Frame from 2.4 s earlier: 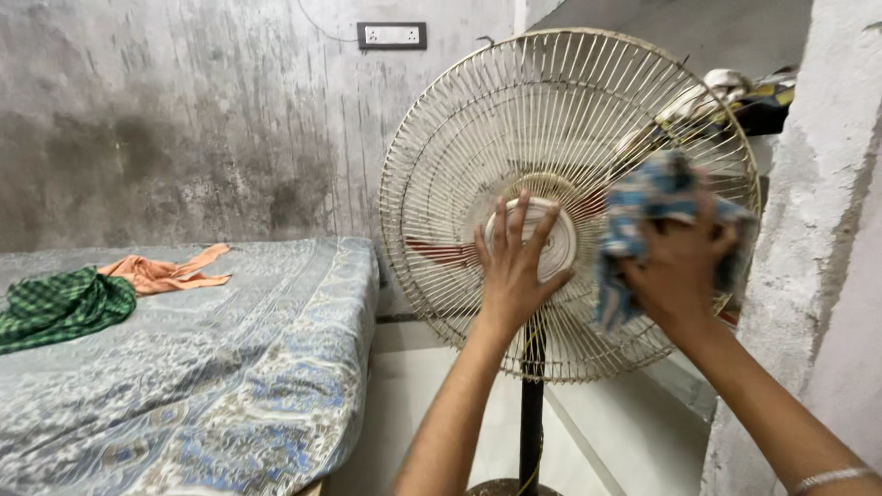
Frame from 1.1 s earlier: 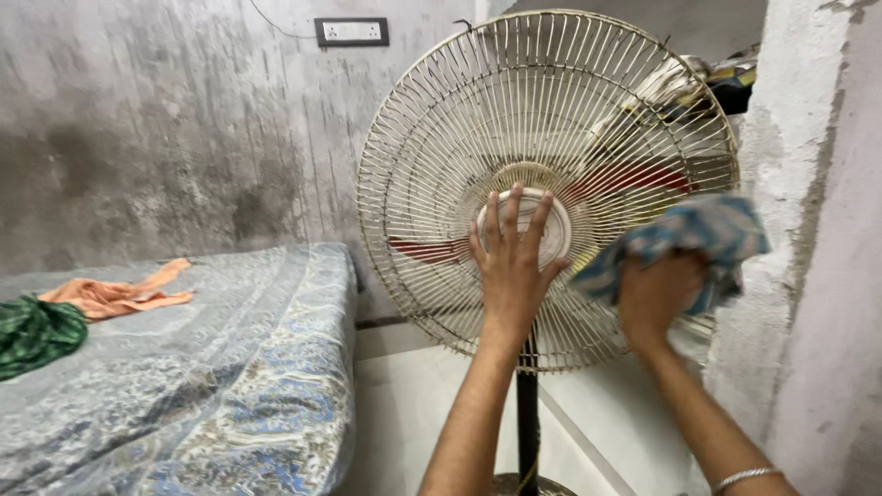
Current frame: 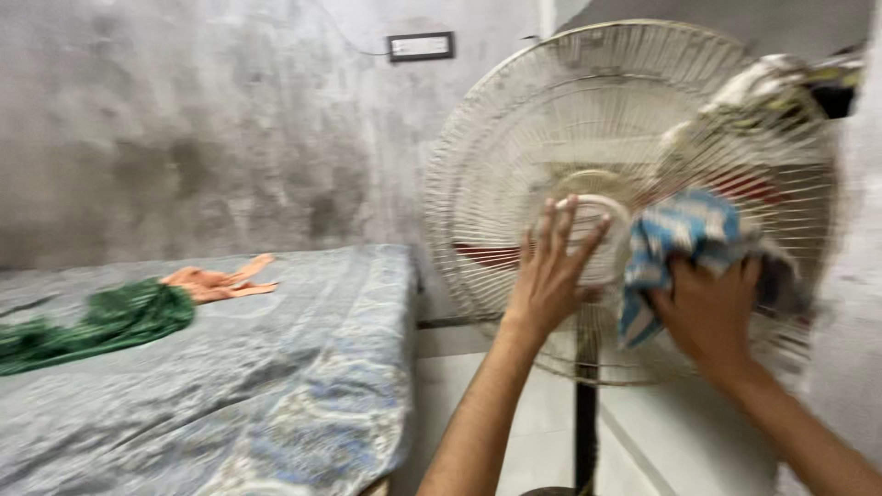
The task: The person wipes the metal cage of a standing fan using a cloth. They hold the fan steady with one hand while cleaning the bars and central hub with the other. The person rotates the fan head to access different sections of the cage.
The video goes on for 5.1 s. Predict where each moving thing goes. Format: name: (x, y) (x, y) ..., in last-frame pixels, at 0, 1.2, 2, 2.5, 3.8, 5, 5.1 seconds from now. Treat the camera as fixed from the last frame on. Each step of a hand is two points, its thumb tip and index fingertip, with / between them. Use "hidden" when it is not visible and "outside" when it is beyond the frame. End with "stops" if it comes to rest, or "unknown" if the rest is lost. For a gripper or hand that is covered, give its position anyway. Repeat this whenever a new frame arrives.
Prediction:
blue and white zigzag cloth: (689, 248) (672, 317) (649, 337) (612, 327) (584, 355) (531, 363) (546, 378)
standing fan with metal cage: (582, 242) (591, 233) (592, 236) (593, 233) (606, 227) (608, 233) (605, 234)
left hand: (598, 293)/(597, 216) (564, 347)/(577, 294) (568, 344)/(576, 296) (533, 349)/(541, 303) (473, 347)/(480, 327) (496, 376)/(494, 358) (491, 371)/(490, 337)
right hand: (648, 286)/(668, 255) (628, 352)/(610, 308) (647, 370)/(647, 325) (578, 331)/(574, 287) (550, 359)/(544, 317) (514, 370)/(501, 328) (525, 392)/(508, 350)

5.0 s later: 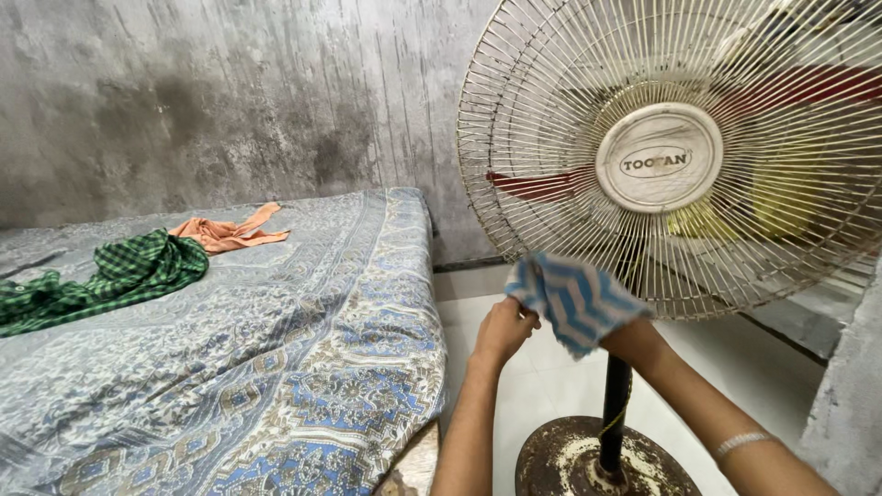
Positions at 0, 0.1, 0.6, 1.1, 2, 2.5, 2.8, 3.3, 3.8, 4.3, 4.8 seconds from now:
blue and white zigzag cloth: (576, 300) (592, 315) (817, 127) outside outside outside (786, 102) outside (755, 169) (781, 203) (781, 181)
standing fan with metal cage: (657, 158) (656, 159) (648, 155) (644, 165) (643, 168) (647, 170) (640, 166) (645, 166) (651, 168) (648, 168) (645, 164)
left hand: (533, 316)/(529, 298) (530, 311)/(526, 277) (598, 252)/(603, 229) (703, 190)/(683, 110) (697, 194)/(675, 120) (697, 193)/(678, 121) (699, 190)/(672, 119) (701, 188)/(677, 116) (704, 193)/(680, 115) (714, 189)/(680, 112) (704, 188)/(678, 116)
right hand: (557, 308)/(543, 266) (569, 329)/(551, 289) (754, 167)/(789, 105) outside (840, 114)/outside (860, 11)/outside (704, 130)/(730, 104) (834, 134)/(845, 117) (749, 205)/(769, 200) (780, 223)/(784, 212) (719, 200)/(718, 183)

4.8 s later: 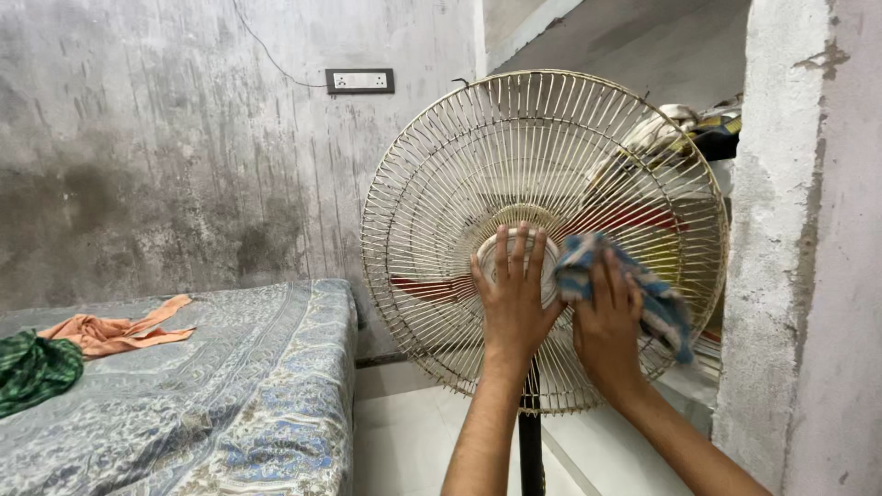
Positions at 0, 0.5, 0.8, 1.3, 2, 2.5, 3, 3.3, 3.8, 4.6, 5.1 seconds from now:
blue and white zigzag cloth: (623, 289) (643, 305) (593, 150) (618, 140) (642, 154) (531, 167) (546, 211) (506, 146) (453, 190) (440, 205) (510, 253)
left hand: (568, 292)/(540, 232) (566, 294)/(538, 232) (566, 297)/(537, 235) (566, 301)/(539, 237) (564, 301)/(539, 240) (525, 299)/(491, 238) (474, 243)/(433, 193) (475, 264)/(441, 220) (457, 304)/(428, 254) (454, 307)/(432, 267) (458, 306)/(434, 263)
right hand: (581, 303)/(579, 289) (602, 301)/(599, 298) (530, 170)/(538, 140) (558, 144)/(568, 134) (596, 142)/(604, 113) (479, 186)/(493, 174) (482, 237)/(496, 220) (438, 163)/(443, 135) (407, 208)/(409, 190) (401, 221)/(396, 204) (479, 274)/(466, 254)

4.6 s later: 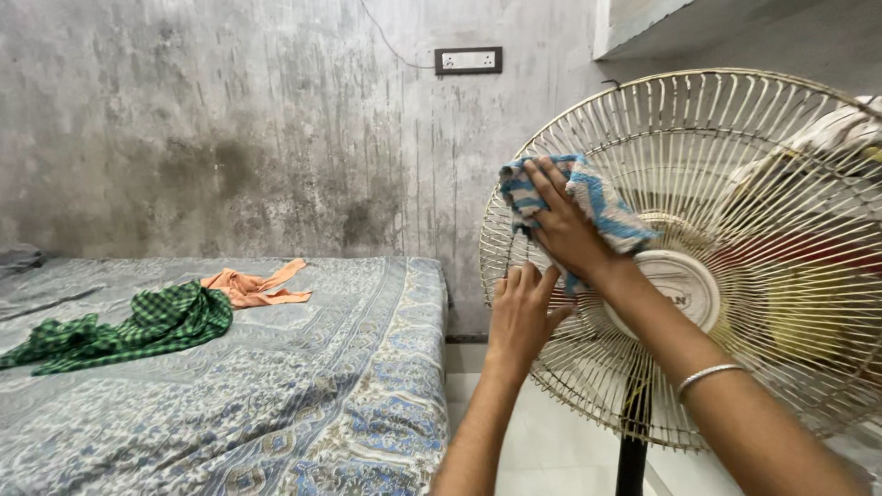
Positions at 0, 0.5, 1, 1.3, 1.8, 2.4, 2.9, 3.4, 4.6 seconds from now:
blue and white zigzag cloth: (572, 207) (644, 263) (631, 272) (647, 283) (641, 280) (602, 288) (565, 266) (671, 403) outside
standing fan with metal cage: (661, 296) (647, 291) (646, 294) (655, 295) (659, 295) (660, 296) (669, 297) (664, 290) (645, 286)
left hand: (574, 312)/(555, 270) (579, 311)/(557, 265) (574, 312)/(553, 265) (580, 313)/(557, 265) (576, 311)/(554, 264) (545, 371)/(536, 325) (528, 352)/(509, 313) (559, 392)/(561, 344) (643, 404)/(642, 349)
right hand: (527, 220)/(524, 202) (605, 281)/(592, 259) (593, 274)/(575, 243) (614, 288)/(592, 257) (610, 262)/(600, 238) (567, 302)/(562, 281) (524, 276)/(530, 249) (631, 430)/(602, 384) outside

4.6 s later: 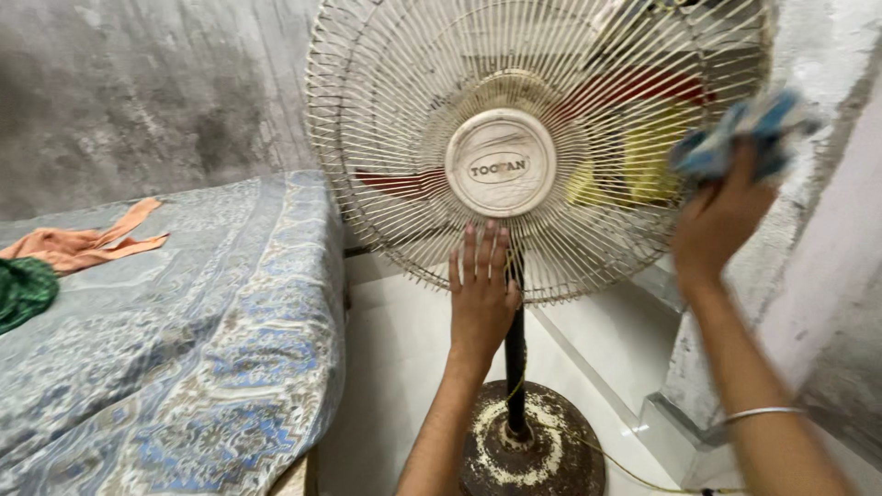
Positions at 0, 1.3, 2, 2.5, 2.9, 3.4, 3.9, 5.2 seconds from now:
blue and white zigzag cloth: (741, 138) (723, 156) (680, 137) (699, 73) (602, 166) (627, 170) outside (489, 158)
left hand: (512, 283)/(501, 230) (553, 203)/(536, 148) (554, 203)/(539, 149) (550, 204)/(535, 150) (545, 199)/(528, 144) (543, 201)/(529, 147) (544, 207)/(518, 120) (444, 284)/(401, 227)
right hand: (713, 186)/(744, 140) (695, 159)/(732, 130) (638, 132)/(685, 91) (666, 68)/(717, 29) (562, 177)/(563, 139) (582, 182)/(589, 141) outside (459, 190)/(444, 141)

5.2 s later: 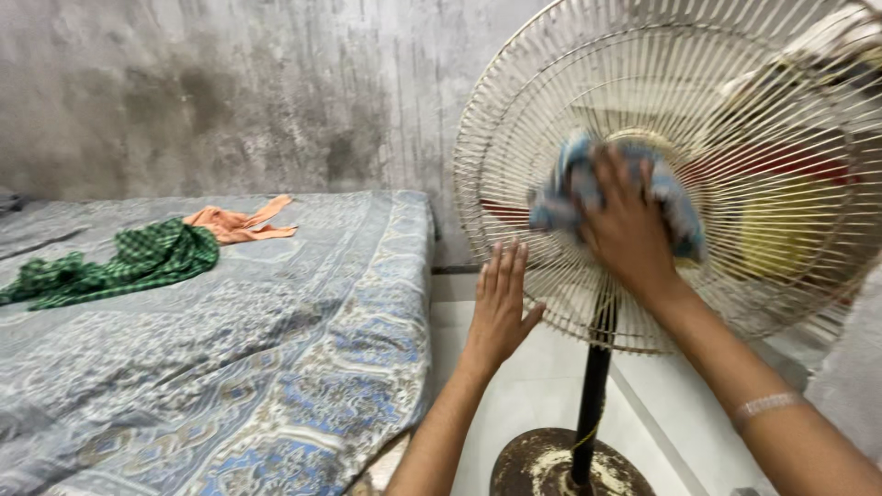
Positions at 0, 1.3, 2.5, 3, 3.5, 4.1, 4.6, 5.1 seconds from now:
blue and white zigzag cloth: (613, 200) (646, 343) (759, 323) (729, 240) (749, 210) (754, 187) (730, 98) (604, 65)
standing fan with metal cage: (623, 200) (631, 199) (619, 202) (607, 203) (611, 204) (613, 210) (618, 218) (624, 220)
left hand: (546, 306)/(521, 248) (525, 349)/(541, 315) (617, 316)/(624, 271) (651, 234)/(655, 177) (659, 249)/(648, 176) (661, 250)/(640, 176) (609, 230)/(598, 171) (579, 247)/(576, 192)
right hand: (579, 224)/(574, 180) (606, 363)/(594, 345) (745, 331)/(749, 305) (669, 239)/(671, 213) (693, 202)/(701, 163) (679, 196)/(677, 159) (647, 115)/(638, 57) (556, 70)/(542, 30)

